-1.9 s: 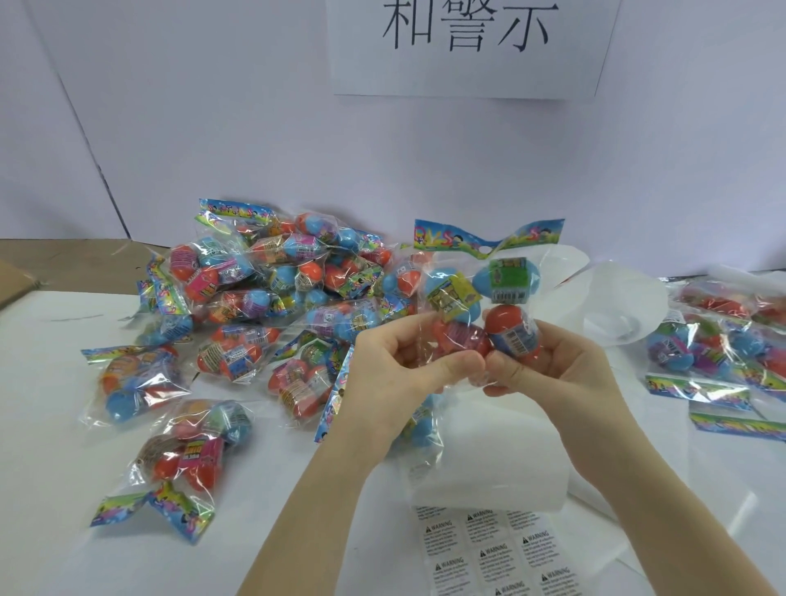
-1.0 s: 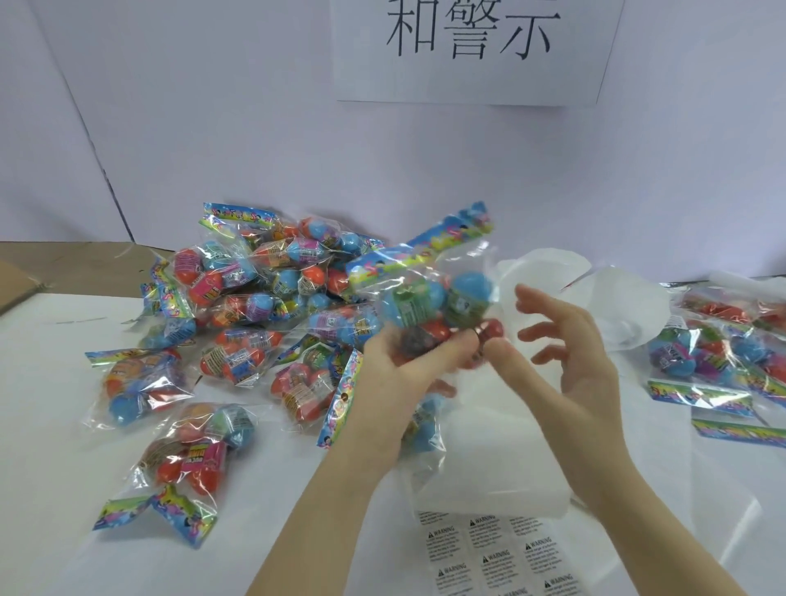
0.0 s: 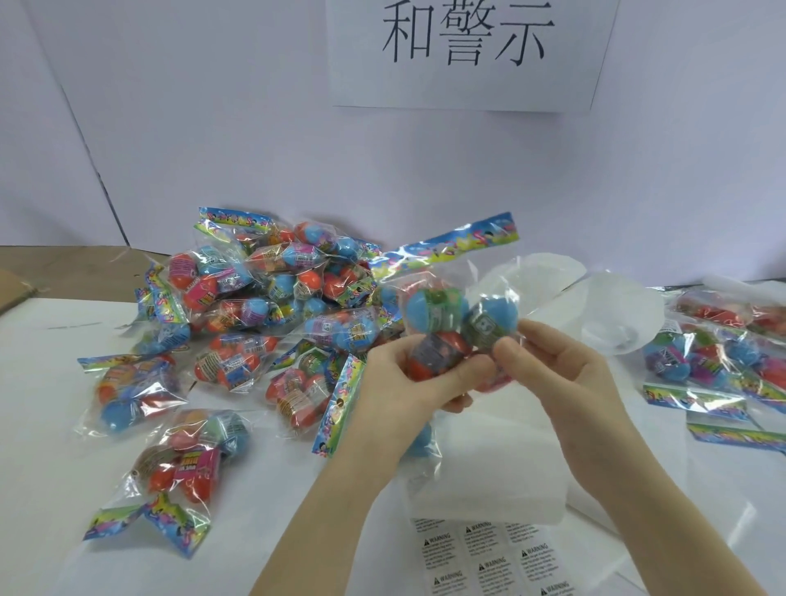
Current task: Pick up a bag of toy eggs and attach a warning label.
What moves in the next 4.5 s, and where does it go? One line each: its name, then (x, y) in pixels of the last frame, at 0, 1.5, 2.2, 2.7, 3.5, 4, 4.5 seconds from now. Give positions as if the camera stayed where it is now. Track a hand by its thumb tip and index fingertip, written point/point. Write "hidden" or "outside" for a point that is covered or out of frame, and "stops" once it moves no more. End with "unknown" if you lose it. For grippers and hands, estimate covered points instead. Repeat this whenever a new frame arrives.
bag of red and blue toy eggs: (457, 313) (466, 304) (452, 306) (427, 318) (427, 319) (429, 317) (420, 327)
left hand: (504, 371)/(492, 367) (481, 329)/(479, 333) (477, 338)/(459, 311) (474, 355)/(468, 332) (475, 353)/(448, 327) (497, 380)/(446, 326) (455, 355)/(464, 336)
right hand: (485, 357)/(473, 333) (435, 389)/(438, 364) (513, 341)/(510, 322) (490, 371)/(490, 327) (490, 356)/(495, 360) (503, 345)/(511, 345) (515, 332)/(518, 316)

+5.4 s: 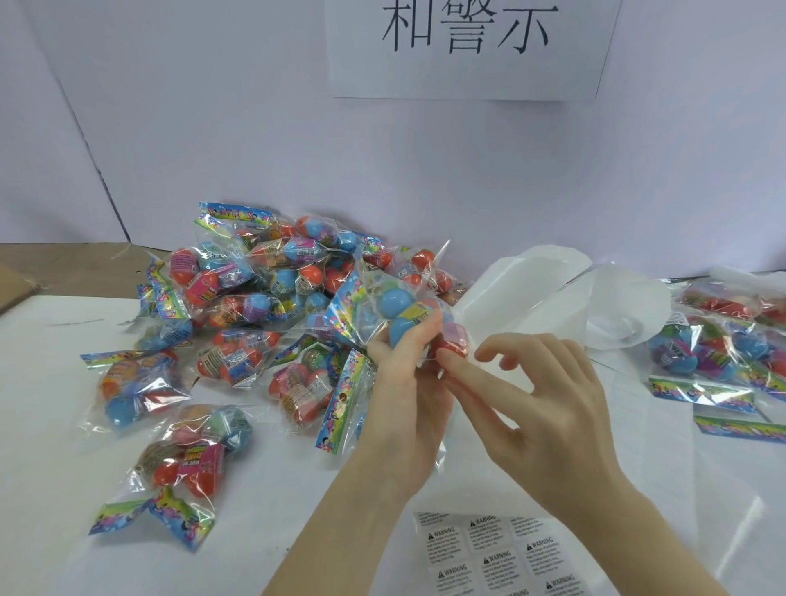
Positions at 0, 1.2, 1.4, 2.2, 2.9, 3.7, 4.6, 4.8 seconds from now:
bag of red and blue toy eggs: (399, 317) (393, 315) (403, 317) (411, 319) (417, 313) (433, 296) (361, 301) (385, 301)
strip of warning labels: (481, 522) (481, 522) (481, 522) (481, 522) (481, 522) (481, 522) (477, 484) (504, 441)
left hand: (443, 316)/(434, 310) (430, 303)/(428, 284) (436, 303)/(427, 301) (452, 312)/(433, 303) (477, 357)/(442, 298) (482, 345)/(413, 288) (403, 301)/(397, 288) (405, 299)/(426, 283)
right hand: (457, 360)/(446, 342) (469, 359)/(474, 350) (477, 358)/(482, 361) (480, 358)/(484, 370) (490, 351)/(491, 361) (517, 332)/(507, 340) (517, 438)/(530, 365) (583, 317)/(609, 285)

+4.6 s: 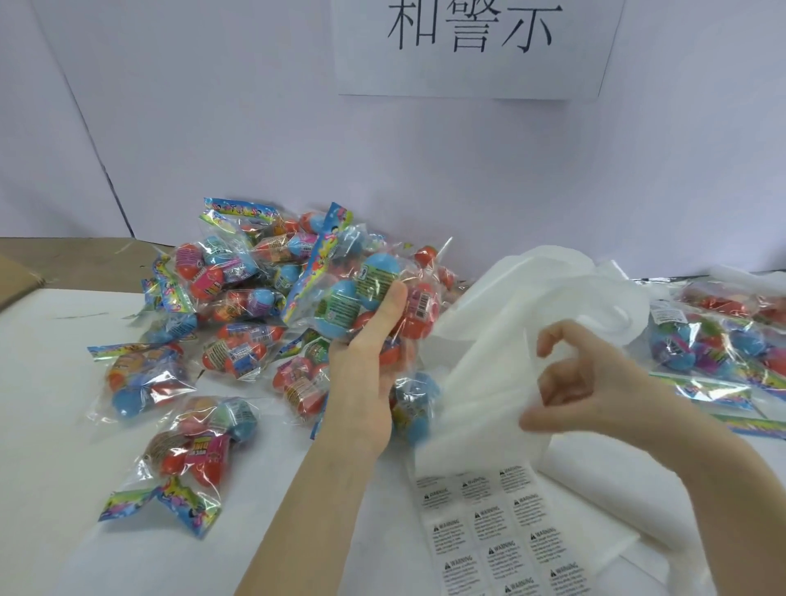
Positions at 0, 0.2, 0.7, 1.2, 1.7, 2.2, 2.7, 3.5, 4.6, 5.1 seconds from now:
bag of red and blue toy eggs: (366, 295) (391, 295) (433, 310) (359, 302) (405, 306) (401, 307) (412, 313) (412, 320) (404, 314) (407, 312)
strip of warning labels: (479, 473) (507, 429) (520, 393) (475, 369) (502, 376) (495, 384) (497, 391) (494, 393) (458, 398) (458, 399)
small white warning label: hidden hidden hidden hidden hidden hidden hidden (491, 350) (517, 322) (524, 322)
left hand: (408, 295)/(401, 283) (411, 292)/(431, 277) (473, 338)/(476, 288) (368, 278)/(403, 263) (443, 329)/(432, 278) (447, 301)/(449, 295) (441, 307)/(458, 303) (441, 306)/(454, 308) (454, 315)/(441, 304) (459, 311)/(456, 304)
right hand: (518, 430)/(532, 359) (584, 312)/(610, 280) (587, 294)/(603, 287) (508, 359)/(535, 259) (522, 322)/(515, 314) (497, 343)/(492, 323) (487, 350)/(489, 326) (490, 340)/(498, 345) (481, 357)/(527, 321) (473, 348)/(536, 318)

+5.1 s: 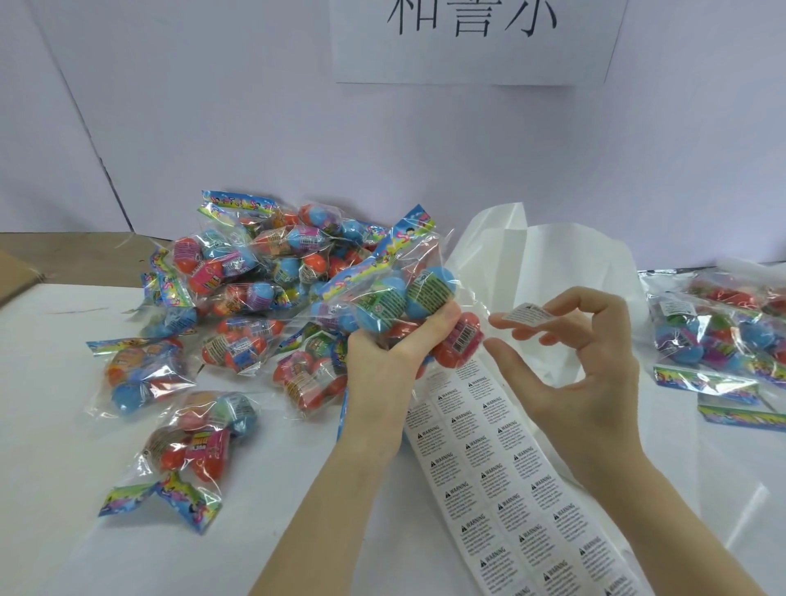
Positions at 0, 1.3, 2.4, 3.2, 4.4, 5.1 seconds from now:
bag of red and blue toy eggs: (408, 305) (419, 305) (430, 302) (440, 307) (719, 281) (719, 281)
small white warning label: (528, 315) (598, 278) (494, 344) (496, 343) hidden hidden
left hand: (461, 303)/(458, 296) (492, 326)/(462, 293) (489, 317)/(484, 312) (495, 341)/(489, 330) (410, 336)/(367, 311) (369, 341)/(332, 309)
right hand: (476, 341)/(541, 309) (569, 308)/(621, 277) (494, 338)/(489, 327) (521, 307)/(479, 351) (528, 385)/(489, 295) (459, 501)/(437, 374)

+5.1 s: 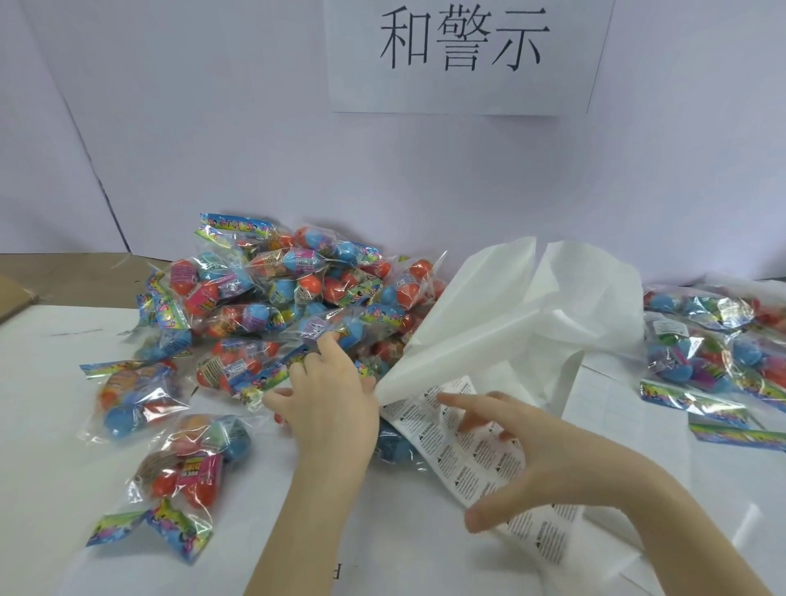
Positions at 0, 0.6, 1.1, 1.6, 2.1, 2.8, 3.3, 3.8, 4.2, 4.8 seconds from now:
bag of mostly blue toy eggs: (395, 442) (395, 442) (451, 431) (416, 357) (434, 366) (423, 338) (528, 306) (473, 306) (490, 341) (492, 372)
strip of warning labels: (442, 406) (467, 400) (509, 382) (509, 393) (521, 425) stops
left hand: (363, 361)/(327, 330) (395, 317)/(398, 338) (494, 493)/(430, 388) (444, 384)/(410, 337) (435, 380)/(457, 350) (461, 381)/(436, 291) (507, 367)/(435, 272) (462, 344)/(472, 348) (522, 374)/(505, 351) (507, 377)/(505, 367)
right hand: (454, 526)/(430, 395) (476, 442)/(430, 370) (526, 407)/(517, 290) (510, 356)/(511, 292) (526, 329)/(469, 340) (483, 354)/(462, 341) (535, 341)/(517, 331) (534, 321)/(500, 327) (491, 373)/(486, 375) (469, 381)/(461, 354)

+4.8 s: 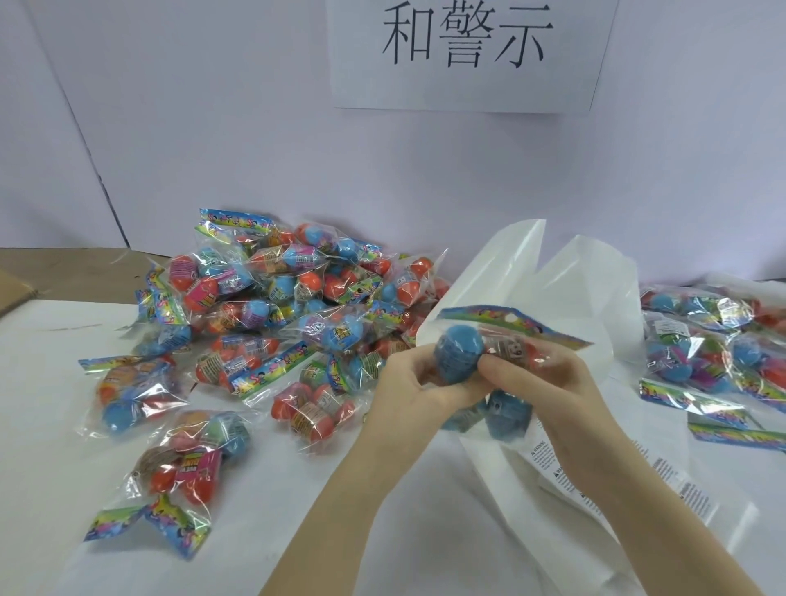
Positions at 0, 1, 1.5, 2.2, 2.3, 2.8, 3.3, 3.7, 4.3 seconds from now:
bag of mostly blue toy eggs: (494, 369) (509, 316) (490, 311) (469, 299) stops
left hand: (507, 375)/(505, 365) (460, 326)/(465, 319) (424, 323)/(439, 324) (410, 324)/(424, 323) (411, 323)/(425, 323) (403, 321)/(417, 322) (398, 321)/(413, 322) (404, 320)/(419, 319) (398, 316)/(413, 315)
right hand: (470, 378)/(462, 352) (527, 340)/(507, 314) (534, 338)/(526, 290) (530, 328)/(528, 308) (532, 329)/(528, 308) (517, 334)/(521, 292) (518, 336)/(518, 327) (523, 337)/(522, 339) (508, 341)/(511, 336)

